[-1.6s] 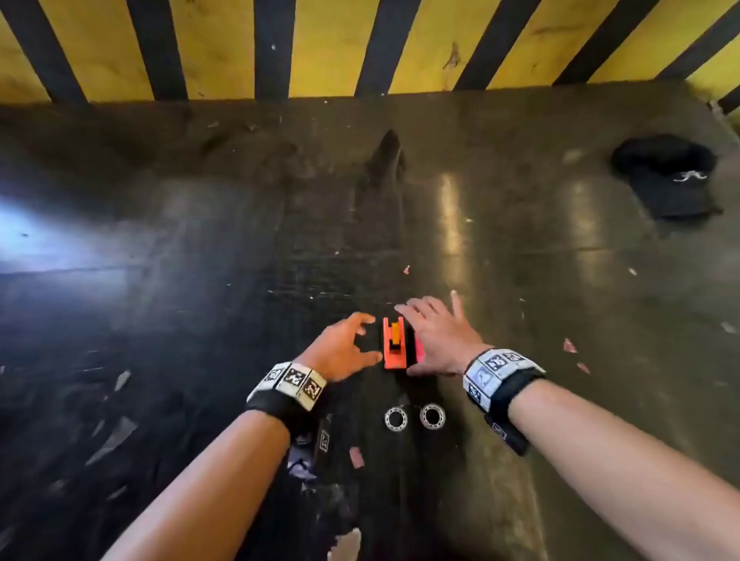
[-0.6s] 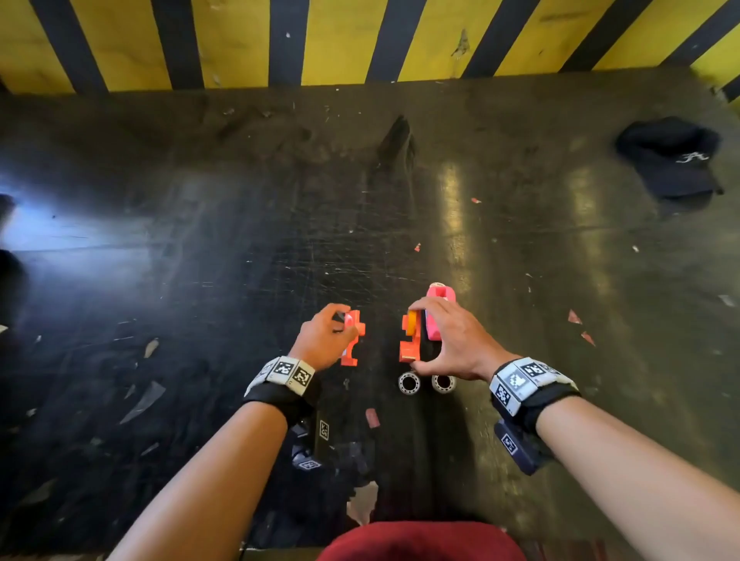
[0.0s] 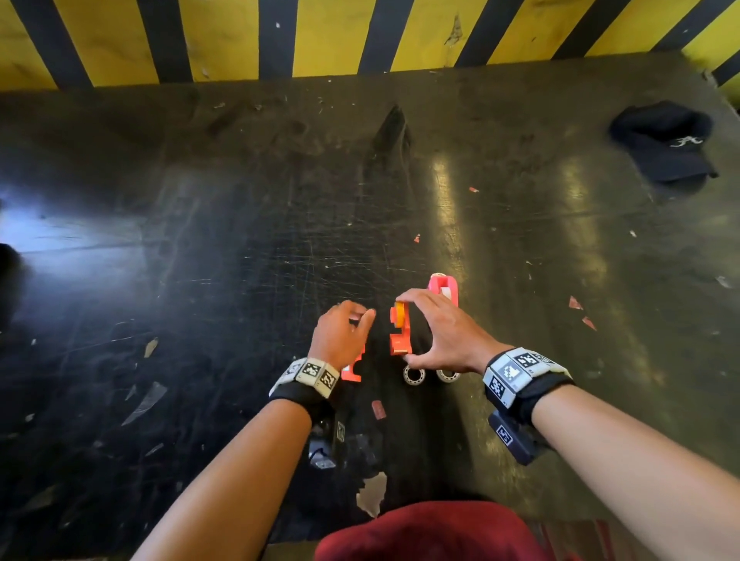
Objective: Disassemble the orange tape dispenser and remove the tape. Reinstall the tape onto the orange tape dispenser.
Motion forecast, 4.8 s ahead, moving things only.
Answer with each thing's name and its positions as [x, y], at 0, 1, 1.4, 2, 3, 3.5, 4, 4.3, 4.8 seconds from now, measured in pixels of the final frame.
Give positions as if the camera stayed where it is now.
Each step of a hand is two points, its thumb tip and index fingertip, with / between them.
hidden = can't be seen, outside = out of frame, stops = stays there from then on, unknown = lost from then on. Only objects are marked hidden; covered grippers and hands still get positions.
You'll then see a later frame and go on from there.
orange tape dispenser body: [401, 332] [423, 330] [435, 324] [440, 326] [412, 328] [412, 323] [410, 321] stops
orange dispenser side panel: [351, 367] [351, 367] [351, 367] [351, 367] [351, 367] [376, 325] [397, 307] [399, 308] [403, 310]
amber tape roll: [400, 313] [389, 375] [391, 379] [393, 386] stops
white tape roll: [414, 374] [414, 374] [415, 371] [406, 322] [408, 312] [409, 306] stops
left hand: [373, 312]/[365, 309] [395, 384]/[386, 363] [429, 373]/[398, 351] [410, 332]/[404, 310] [365, 327]/[362, 298] [377, 324]/[367, 307] [393, 305]/[391, 284] stops
right hand: [402, 357]/[399, 298] [426, 360]/[425, 296] [435, 355]/[441, 292] [441, 357]/[440, 292] [413, 355]/[412, 302] [414, 349]/[413, 297] stops

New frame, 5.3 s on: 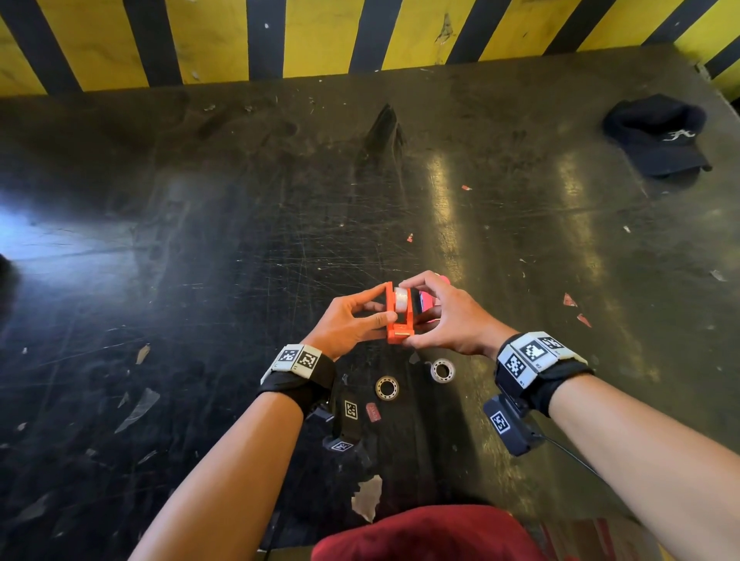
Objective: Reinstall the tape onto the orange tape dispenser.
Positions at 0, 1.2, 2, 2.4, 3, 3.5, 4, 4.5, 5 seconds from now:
orange dispenser side panel: [391, 312] [394, 314] [390, 314] [391, 320] [395, 307] [399, 299] [397, 309] [392, 306] [387, 301]
left hand: [389, 317]/[387, 285] [402, 313]/[402, 306] [395, 342]/[398, 337] [396, 348]/[399, 343] [398, 337]/[400, 331] [401, 337]/[400, 332] [407, 348]/[397, 278] [406, 339]/[391, 280] [394, 335]/[383, 279]
right hand: [405, 343]/[402, 290] [402, 347]/[403, 292] [395, 348]/[398, 297] [406, 358]/[399, 304] [405, 342]/[406, 291] [410, 335]/[415, 284] [416, 348]/[410, 288] [431, 321]/[417, 266] [436, 335]/[429, 276]

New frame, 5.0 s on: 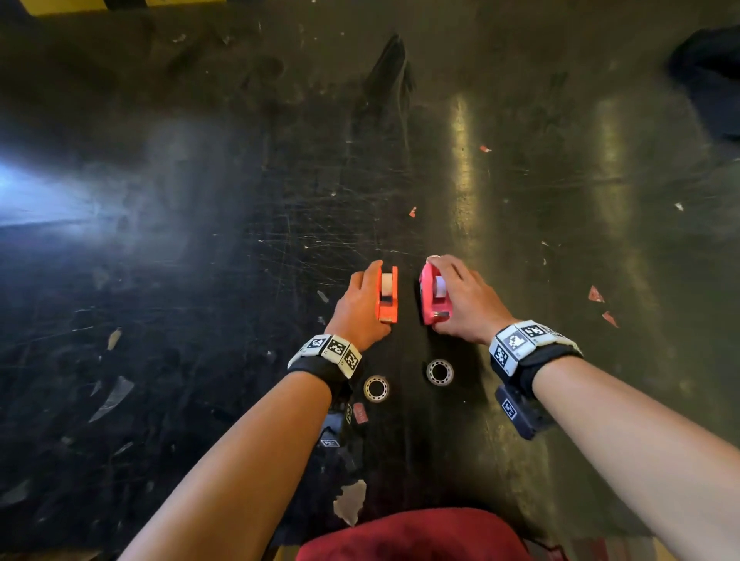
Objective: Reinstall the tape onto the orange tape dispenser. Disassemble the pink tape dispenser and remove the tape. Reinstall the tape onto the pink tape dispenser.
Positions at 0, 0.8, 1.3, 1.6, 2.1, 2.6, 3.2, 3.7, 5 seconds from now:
pink tape dispenser: [436, 291] [420, 296] [420, 302] [433, 287] [430, 283] [432, 292] stops
white tape roll: [439, 372] [439, 372] [439, 372] [439, 372] [439, 372] [439, 372] [439, 372] [439, 372] [391, 311]
white tape roll: [441, 286] [421, 285] [420, 291] [409, 280] [393, 283] [393, 287] [382, 343] [403, 363] [407, 394]
small clear plastic spindle: hidden hidden hidden hidden hidden [403, 287] [428, 301] [437, 307] [441, 315]
left hand: [387, 329]/[377, 263] [411, 299]/[413, 260] [414, 306]/[419, 274] [409, 297]/[409, 266] [390, 300]/[391, 269] [394, 305]/[393, 273] [386, 355]/[386, 331] [410, 372]/[405, 349] [388, 329]/[398, 294]
right hand: [435, 331]/[431, 261] [416, 336]/[425, 256] [411, 345]/[424, 259] [424, 330]/[437, 252] [417, 315]/[434, 246] [403, 290]/[405, 285] [430, 301]/[435, 306] [443, 307]/[448, 309] [446, 313]/[448, 317]

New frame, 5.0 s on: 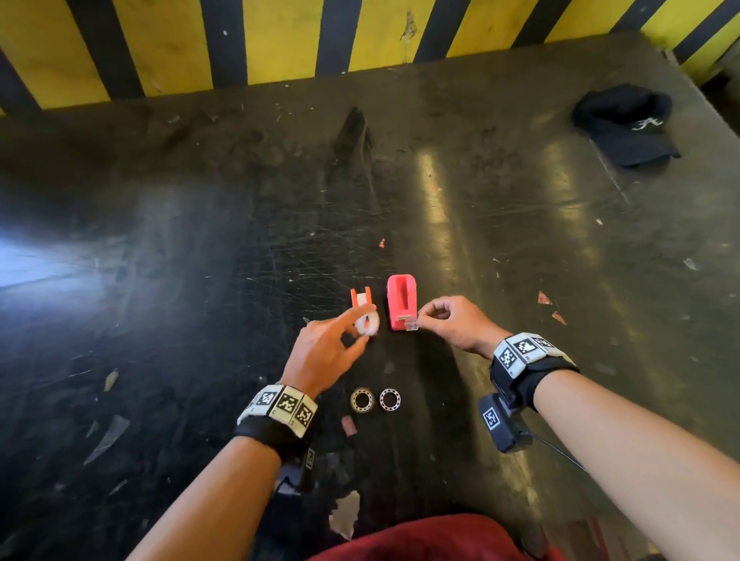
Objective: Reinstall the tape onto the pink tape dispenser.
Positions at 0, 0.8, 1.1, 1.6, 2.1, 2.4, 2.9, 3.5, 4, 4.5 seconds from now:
pink tape dispenser: [402, 302] [402, 302] [402, 302] [402, 302] [402, 302] [401, 302] [397, 300] [384, 317] stops
white tape roll: [367, 322] [364, 308] [371, 311] [376, 311] [375, 312] [370, 313] [370, 303] [380, 304] stops
small clear plastic spindle: [412, 324] [386, 308] [383, 310] [383, 311] [382, 311] hidden hidden hidden hidden hidden
left hand: [366, 338]/[371, 306] [365, 319]/[363, 294] [368, 323]/[370, 296] [372, 324]/[375, 296] [372, 324]/[375, 297] [368, 326]/[370, 302] [368, 317]/[368, 289] [378, 320]/[377, 289] [381, 326]/[368, 287] [378, 308]/[378, 295]
right hand: [415, 321]/[418, 325] [393, 308]/[392, 311] [389, 309]/[389, 312] [386, 313]/[384, 314] [386, 313]/[384, 314] [401, 331]/[401, 281] [393, 336]/[398, 272] [382, 352]/[383, 278] [375, 351]/[383, 286] [379, 351]/[378, 289]

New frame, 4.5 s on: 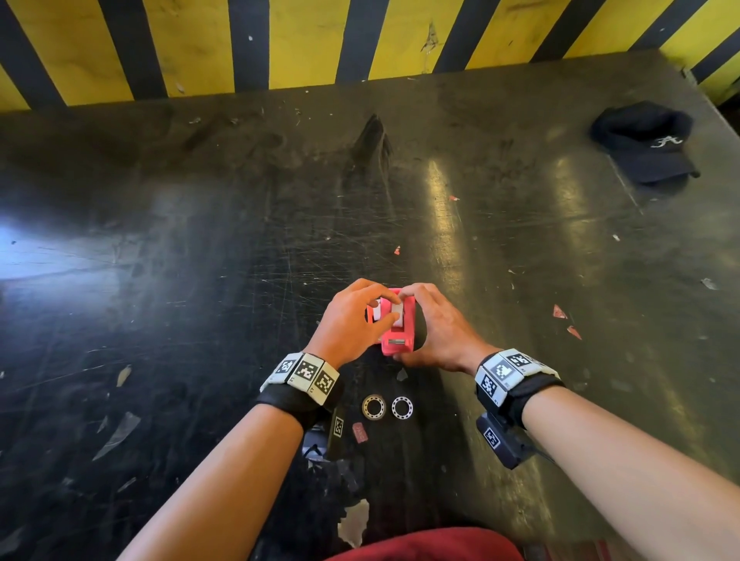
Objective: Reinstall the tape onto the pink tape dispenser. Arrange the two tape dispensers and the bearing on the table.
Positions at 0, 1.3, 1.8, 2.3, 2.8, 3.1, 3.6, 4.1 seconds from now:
pink tape dispenser: [398, 322] [398, 319] [417, 309] stops
amber tape roll: [373, 407] [373, 407] [373, 407] [373, 407] [373, 407] [373, 407] [349, 380] [310, 324]
white tape roll: [397, 313] [398, 312] [421, 303] stops
white tape roll: [401, 407] [401, 407] [401, 407] [401, 407] [401, 407] [401, 407] [386, 382] [337, 320]
left hand: [396, 315]/[397, 302] [393, 345]/[395, 339] [363, 347]/[370, 328] [385, 345]/[363, 292] [384, 347]/[365, 291] [375, 399]/[369, 361] [356, 393]/[354, 366] [317, 331]/[311, 311]
right hand: [395, 359]/[396, 296] [390, 355]/[396, 302] [413, 344]/[421, 278] [418, 346]/[415, 283] [415, 351]/[419, 278] [401, 388]/[401, 361] [383, 395]/[376, 374] [334, 326]/[332, 311]

